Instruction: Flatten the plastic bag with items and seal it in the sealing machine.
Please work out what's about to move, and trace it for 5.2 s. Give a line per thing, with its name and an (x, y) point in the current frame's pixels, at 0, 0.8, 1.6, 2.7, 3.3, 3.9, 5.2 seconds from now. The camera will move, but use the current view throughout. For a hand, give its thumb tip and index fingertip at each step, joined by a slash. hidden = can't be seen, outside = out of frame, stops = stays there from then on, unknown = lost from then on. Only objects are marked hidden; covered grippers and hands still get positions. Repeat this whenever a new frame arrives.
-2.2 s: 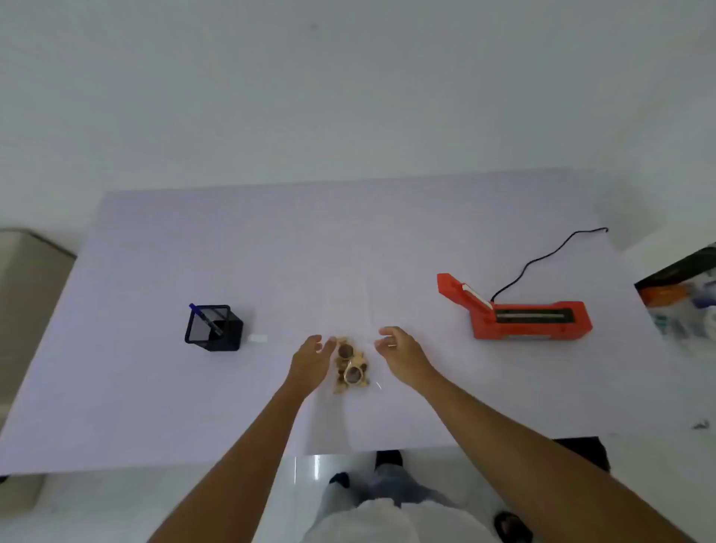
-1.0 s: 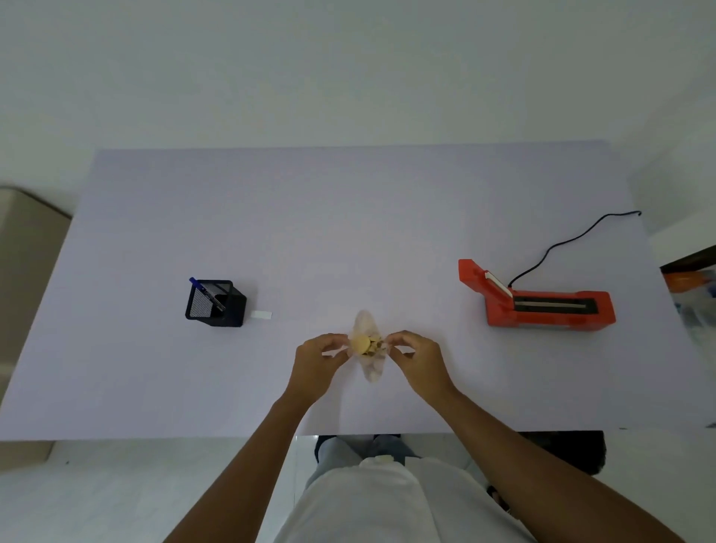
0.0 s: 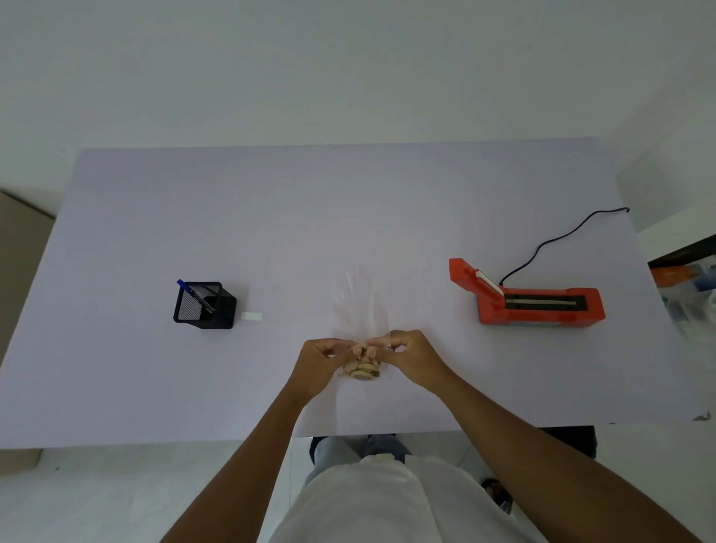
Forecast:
left hand: (355, 349)/(360, 345) (346, 341)/(352, 345) (339, 349)/(330, 361) (366, 360)/(357, 359) (378, 369)/(357, 359) stops
right hand: (370, 349)/(367, 340) (375, 342)/(372, 345) (369, 352)/(380, 366) (362, 332)/(351, 335) (383, 271)/(373, 273) (347, 326)/(334, 336) (364, 324)/(349, 332)

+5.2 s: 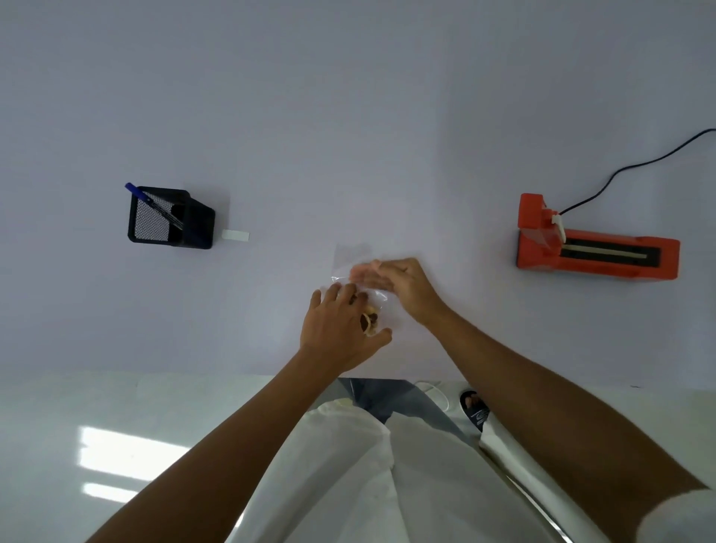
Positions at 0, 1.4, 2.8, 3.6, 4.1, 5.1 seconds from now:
clear plastic bag with small round items: (360, 284) (373, 281) (370, 294) (538, 340) (624, 321) (606, 317)
left hand: (391, 325)/(366, 298) (390, 323)/(362, 301) (350, 251)/(355, 255) (513, 272)/(523, 283) (606, 300)/(609, 298) (591, 288)/(587, 288)
right hand: (377, 261)/(356, 269) (402, 257)/(411, 242) (391, 248)/(389, 251) (619, 285)/(587, 284) (667, 299)/(646, 305) (637, 291)/(618, 301)

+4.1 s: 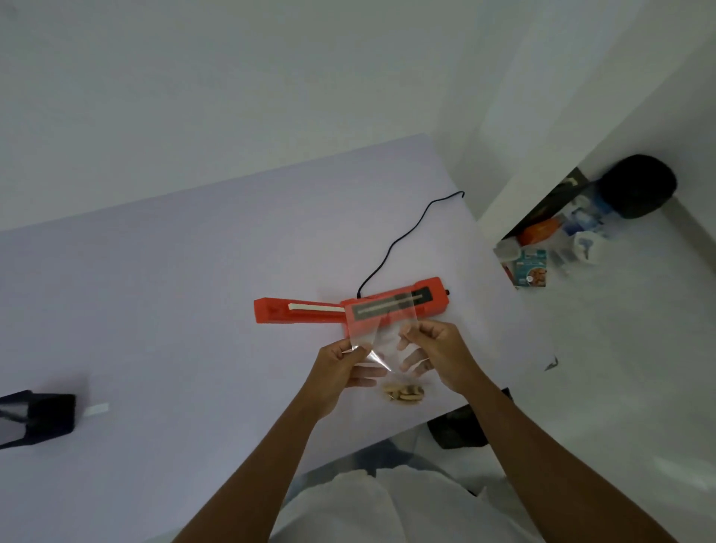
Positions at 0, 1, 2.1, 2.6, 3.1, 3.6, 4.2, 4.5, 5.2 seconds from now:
clear plastic bag with small round items: (389, 353) (405, 352) (405, 359) (405, 357) (404, 359) (408, 362) stops
orange heat sealer with hinged lid: (364, 307) (364, 307) (364, 307) (370, 305) (385, 301) (404, 294) (405, 294) (404, 296) (400, 299)
left hand: (367, 343)/(376, 340) (383, 334)/(385, 335) (377, 333)/(380, 339) (293, 326)/(272, 309) (323, 309)/(303, 286) (383, 291)/(375, 267) (410, 293)/(405, 270) (414, 295)/(410, 277) (413, 297)/(411, 282)
right hand: (404, 326)/(399, 335) (412, 324)/(410, 336) (408, 330)/(410, 342) stops

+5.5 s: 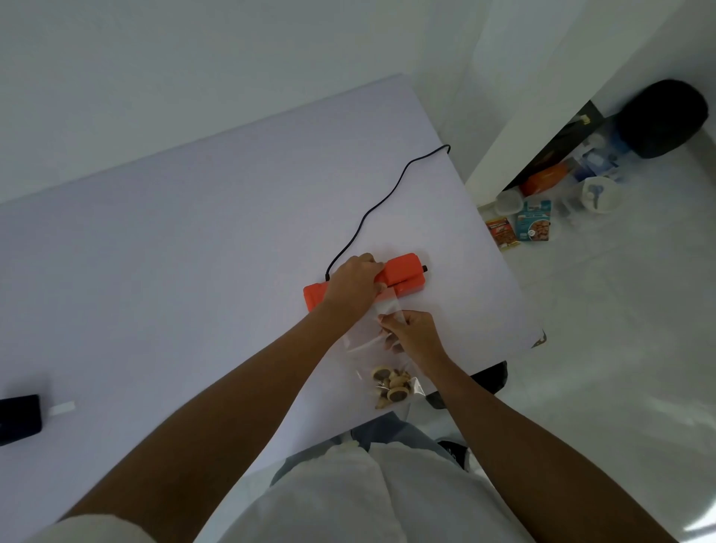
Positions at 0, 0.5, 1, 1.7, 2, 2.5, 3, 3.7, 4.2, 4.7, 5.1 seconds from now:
clear plastic bag with small round items: (381, 354) (381, 354) (381, 355) (380, 351) (378, 350) (378, 350) (381, 347) (384, 311) (366, 320) (217, 406) (97, 422)
orange heat sealer with hinged lid: (368, 283) (368, 284) (366, 284) (346, 292) (320, 301) stops
left hand: (383, 279)/(382, 263) (384, 280)/(382, 264) (381, 279)/(381, 261) (288, 303)/(284, 273) (243, 322)/(239, 298) (300, 351)/(302, 338) (343, 315)/(349, 317) (359, 272)/(366, 278) (330, 295)/(340, 298) (168, 373)/(185, 374) (42, 419)/(50, 412)
right hand: (381, 316)/(382, 326) (381, 316)/(382, 327) (379, 316)/(381, 326) (380, 314)/(384, 327) (380, 315)/(383, 327) (380, 316)/(383, 326) (409, 289)/(401, 301) (412, 273)/(405, 258) (408, 283)/(384, 295) (247, 385)/(242, 377) (137, 415)/(135, 417)

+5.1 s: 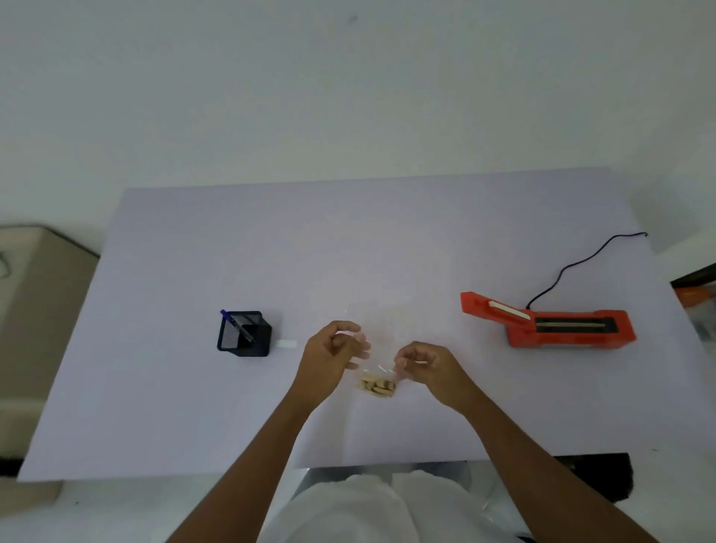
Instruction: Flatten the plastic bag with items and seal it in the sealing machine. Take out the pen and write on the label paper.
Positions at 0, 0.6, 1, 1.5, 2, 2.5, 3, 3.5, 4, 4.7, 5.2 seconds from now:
blue pen: (237, 326) (237, 326) (237, 326) (237, 326) (237, 326) (230, 317) (251, 305) (246, 310) (254, 310) (315, 308) (302, 328)
blue pen cap: hidden hidden hidden hidden hidden hidden (226, 324) (211, 323) (205, 326) (217, 353) (224, 368)
left hand: (358, 336)/(360, 334) (344, 354)/(349, 356) (346, 356)/(350, 356) (324, 338)/(320, 339) (220, 331)/(217, 333) (224, 334)/(224, 341) (202, 322)/(201, 336) (229, 328)/(230, 325) (222, 319)/(228, 331) (209, 357)/(207, 375) (224, 377)/(224, 365)
right hand: (399, 363)/(396, 364) (388, 339)/(390, 340) (389, 337)/(393, 339) (385, 324)/(394, 316) (252, 320)/(253, 324) (237, 327)/(242, 332) (258, 293)/(258, 301) (250, 302)/(248, 303) (249, 306)/(240, 318) (313, 302)/(303, 315) (299, 322)/(290, 338)

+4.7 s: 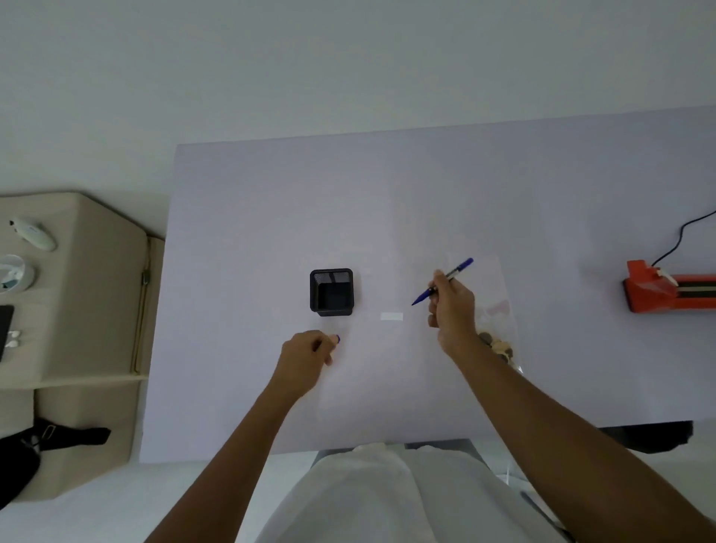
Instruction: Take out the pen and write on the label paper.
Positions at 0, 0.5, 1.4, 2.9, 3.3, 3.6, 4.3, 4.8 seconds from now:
blue pen: (443, 281) (426, 303) (439, 296) (406, 290) (418, 293) (405, 292) (411, 309) (416, 316)
small white label paper: (392, 317) (392, 317) hidden (393, 309) (396, 302) hidden hidden hidden
left hand: (333, 338)/(332, 356) (334, 354)/(330, 342) (405, 313)/(393, 310) (401, 304)/(397, 300) (396, 300)/(396, 302) (384, 309)/(394, 306) (388, 315)/(389, 320) (391, 315)/(390, 319)
right hand: (438, 275)/(430, 289) (420, 296)/(411, 314) (429, 300)/(424, 309) (404, 298)/(407, 291) (400, 286)/(408, 291) (400, 292)/(393, 284) (397, 289)/(394, 304) (396, 300)/(394, 312)

